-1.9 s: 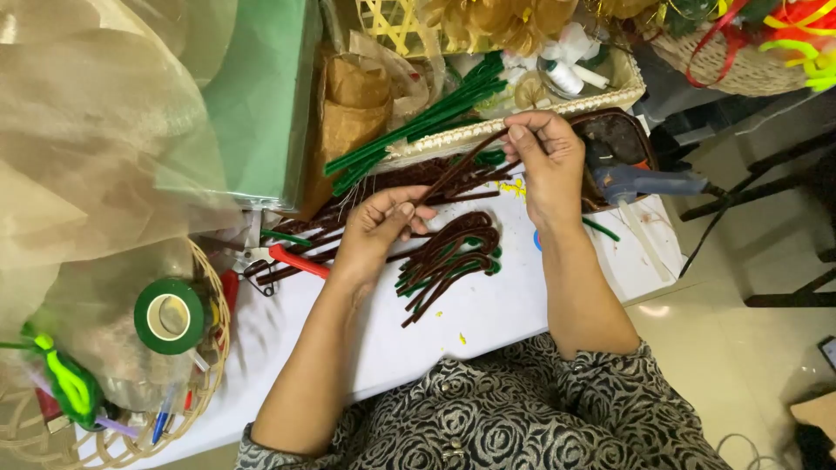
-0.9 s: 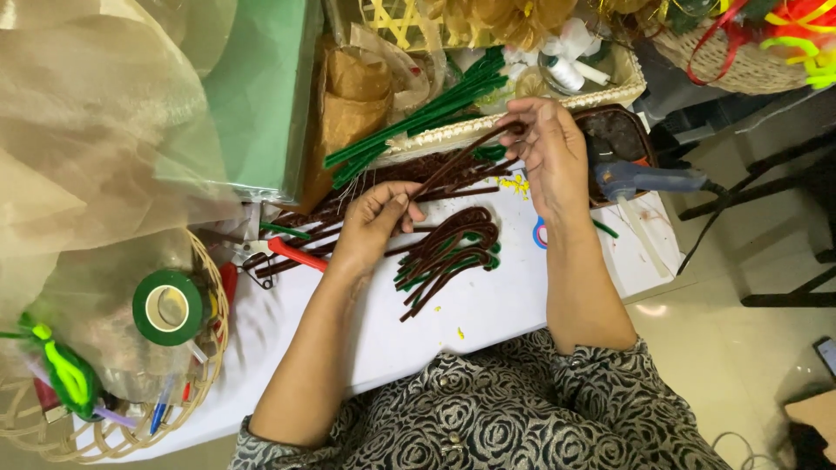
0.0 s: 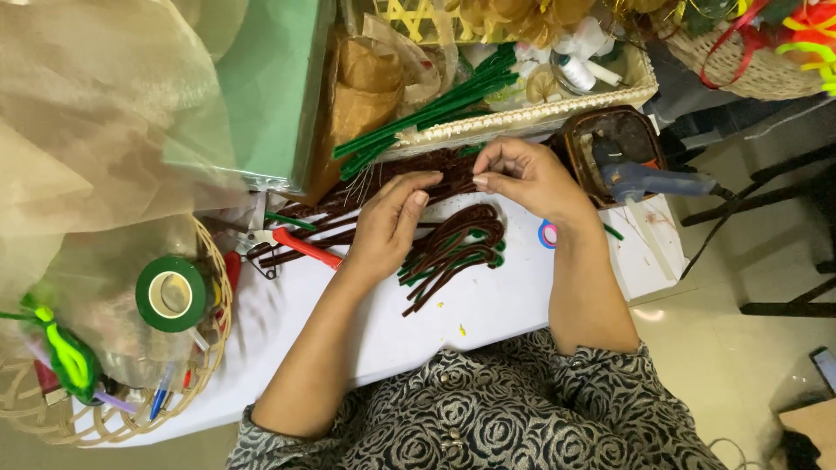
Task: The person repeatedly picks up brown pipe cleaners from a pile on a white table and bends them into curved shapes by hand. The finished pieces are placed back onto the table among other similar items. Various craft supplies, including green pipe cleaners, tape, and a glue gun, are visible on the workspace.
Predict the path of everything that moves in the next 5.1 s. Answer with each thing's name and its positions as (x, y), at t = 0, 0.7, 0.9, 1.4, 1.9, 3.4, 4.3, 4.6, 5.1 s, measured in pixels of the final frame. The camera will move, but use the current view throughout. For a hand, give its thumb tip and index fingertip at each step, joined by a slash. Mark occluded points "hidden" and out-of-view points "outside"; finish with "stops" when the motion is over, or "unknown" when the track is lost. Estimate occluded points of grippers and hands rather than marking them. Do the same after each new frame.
brown pipe cleaner: (447, 193) (453, 194) (453, 194) (468, 207) stops
brown pipe cleaner: hidden hidden hidden hidden (446, 192) (460, 166) (445, 162) (451, 164) (454, 163)
left hand: (418, 189)/(440, 176) (466, 230)/(466, 218) (466, 231)/(467, 222) (464, 220)/(461, 206) (422, 191)/(432, 187) (431, 198)/(445, 183) (417, 194)/(434, 177) (420, 195)/(439, 180) (428, 197)/(447, 182)
right hand: (477, 180)/(476, 167) (474, 191)/(472, 182) (473, 196)/(477, 187) (477, 171)/(476, 162) (462, 198)/(457, 186) (492, 139)/(477, 131) (476, 150)/(470, 149) (486, 149)/(478, 153) (483, 145)/(475, 147)

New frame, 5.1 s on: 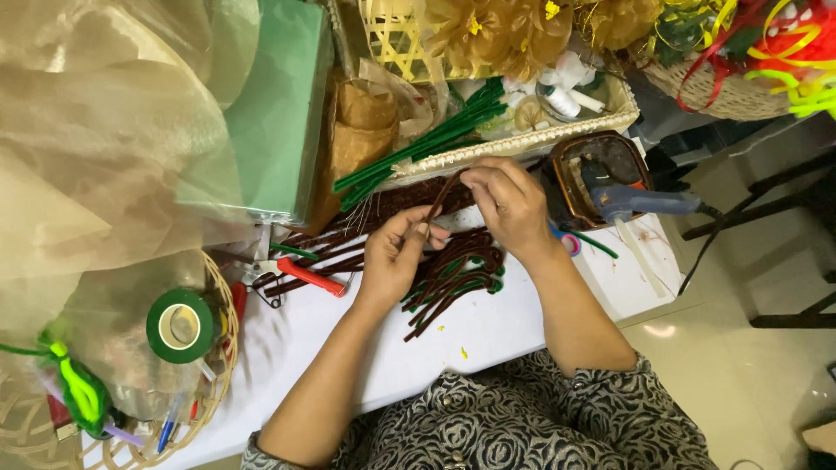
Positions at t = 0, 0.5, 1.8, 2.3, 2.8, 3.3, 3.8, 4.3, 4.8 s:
brown pipe cleaner: (444, 192) (448, 191) (444, 189) (452, 193) (449, 195) (446, 190) (452, 194) (452, 199) (483, 190)
left hand: (421, 225)/(438, 210) (428, 228)/(444, 212) (421, 224)/(435, 206) (432, 232)/(447, 215) (436, 233)/(450, 218) (426, 228)/(442, 212) (427, 229)/(441, 212) (436, 232)/(441, 211) (468, 257)/(470, 228)
right hand: (470, 175)/(463, 177) (471, 176)/(464, 177) (464, 175)/(464, 175) (475, 180)/(477, 183) (470, 184)/(474, 187) (463, 183)/(470, 175) (478, 171)/(480, 163) (480, 174)/(478, 165) (505, 156)/(502, 151)

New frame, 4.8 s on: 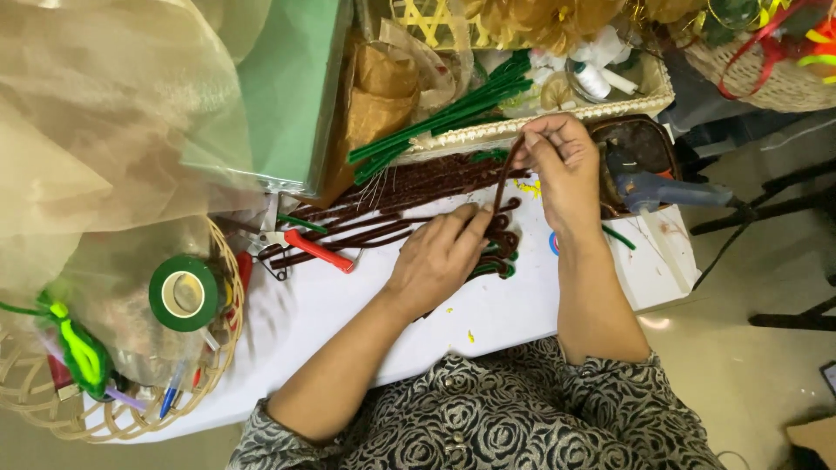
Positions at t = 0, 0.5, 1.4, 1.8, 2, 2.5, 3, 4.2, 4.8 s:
brown pipe cleaner: (504, 170) (475, 181) (472, 205) (470, 204) (464, 201) (464, 195) (466, 195) hidden hidden
brown pipe cleaner: hidden hidden hidden hidden hidden hidden hidden (456, 215) (471, 193)
left hand: (484, 239)/(490, 209) (458, 224)/(458, 218) (443, 271)/(456, 238) (455, 270)/(460, 235) (453, 271)/(446, 238) (376, 244)/(377, 237) (375, 238)/(378, 234) (388, 236)/(391, 233) (444, 209)/(451, 196)
right hand: (530, 134)/(528, 129) (505, 159)/(504, 150) (500, 185)/(497, 177) (498, 202)/(498, 192) (495, 204)/(498, 195) (496, 196)/(499, 190) (505, 186)/(492, 186) (469, 218)/(452, 213) (483, 172)/(481, 154)

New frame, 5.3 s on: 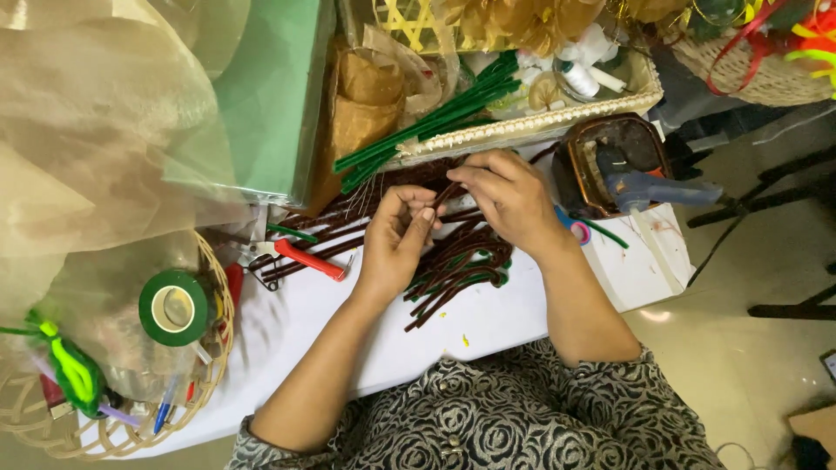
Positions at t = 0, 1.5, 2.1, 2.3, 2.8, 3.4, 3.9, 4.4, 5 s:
brown pipe cleaner: (447, 195) (452, 182) stops
left hand: (428, 212)/(433, 200) (437, 200)/(456, 190) (442, 198)/(458, 183) (443, 198)/(459, 183) (437, 195)/(452, 184) (439, 198)/(456, 187) (442, 197)/(456, 184) (437, 195)/(449, 181) (438, 194)/(449, 187)
right hand: (461, 175)/(451, 175) (472, 179)/(468, 182) (472, 169)/(473, 175) (473, 168)/(475, 174) (483, 160)/(476, 150) (474, 171)/(471, 173) (470, 170)/(469, 177) (463, 176)/(469, 166) (468, 172)/(462, 159)

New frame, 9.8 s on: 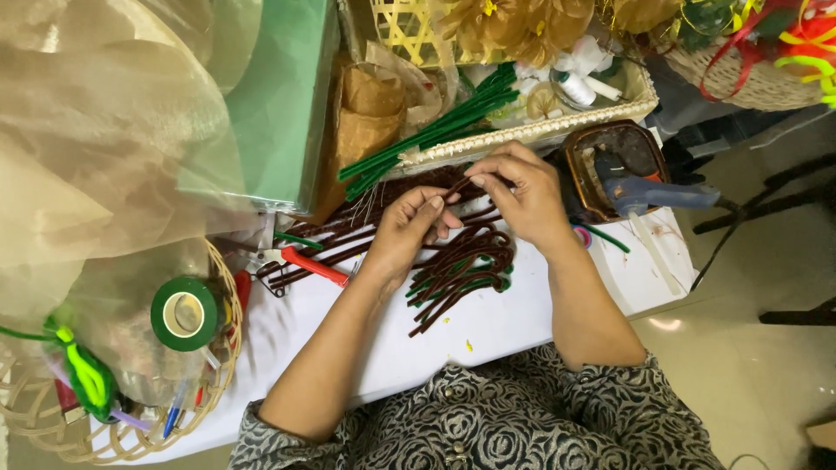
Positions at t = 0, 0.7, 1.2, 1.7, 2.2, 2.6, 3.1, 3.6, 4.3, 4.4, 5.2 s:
brown pipe cleaner: (456, 187) (472, 217) (454, 214) (454, 214) hidden hidden hidden hidden hidden hidden hidden
brown pipe cleaner: hidden hidden (443, 228) (443, 222) (441, 233) (443, 232) (428, 240) (424, 261) (430, 250) (433, 244) (434, 242)
left hand: (440, 200)/(454, 196) (465, 245)/(463, 219) (376, 254)/(381, 245) (368, 246)/(371, 238) (375, 244)/(378, 242) (401, 245)/(404, 241) (435, 211)/(437, 207) (445, 215)/(449, 207) (444, 226)/(449, 211) stops
right hand: (473, 174)/(468, 171) (481, 183)/(476, 179) (477, 197)/(473, 189) (468, 211)/(465, 207) (463, 216)/(461, 217) (460, 225)/(452, 223) (474, 177)/(472, 168) (459, 193)/(453, 193) (461, 184)/(454, 186) (465, 178)/(458, 180) (464, 183)/(460, 182)

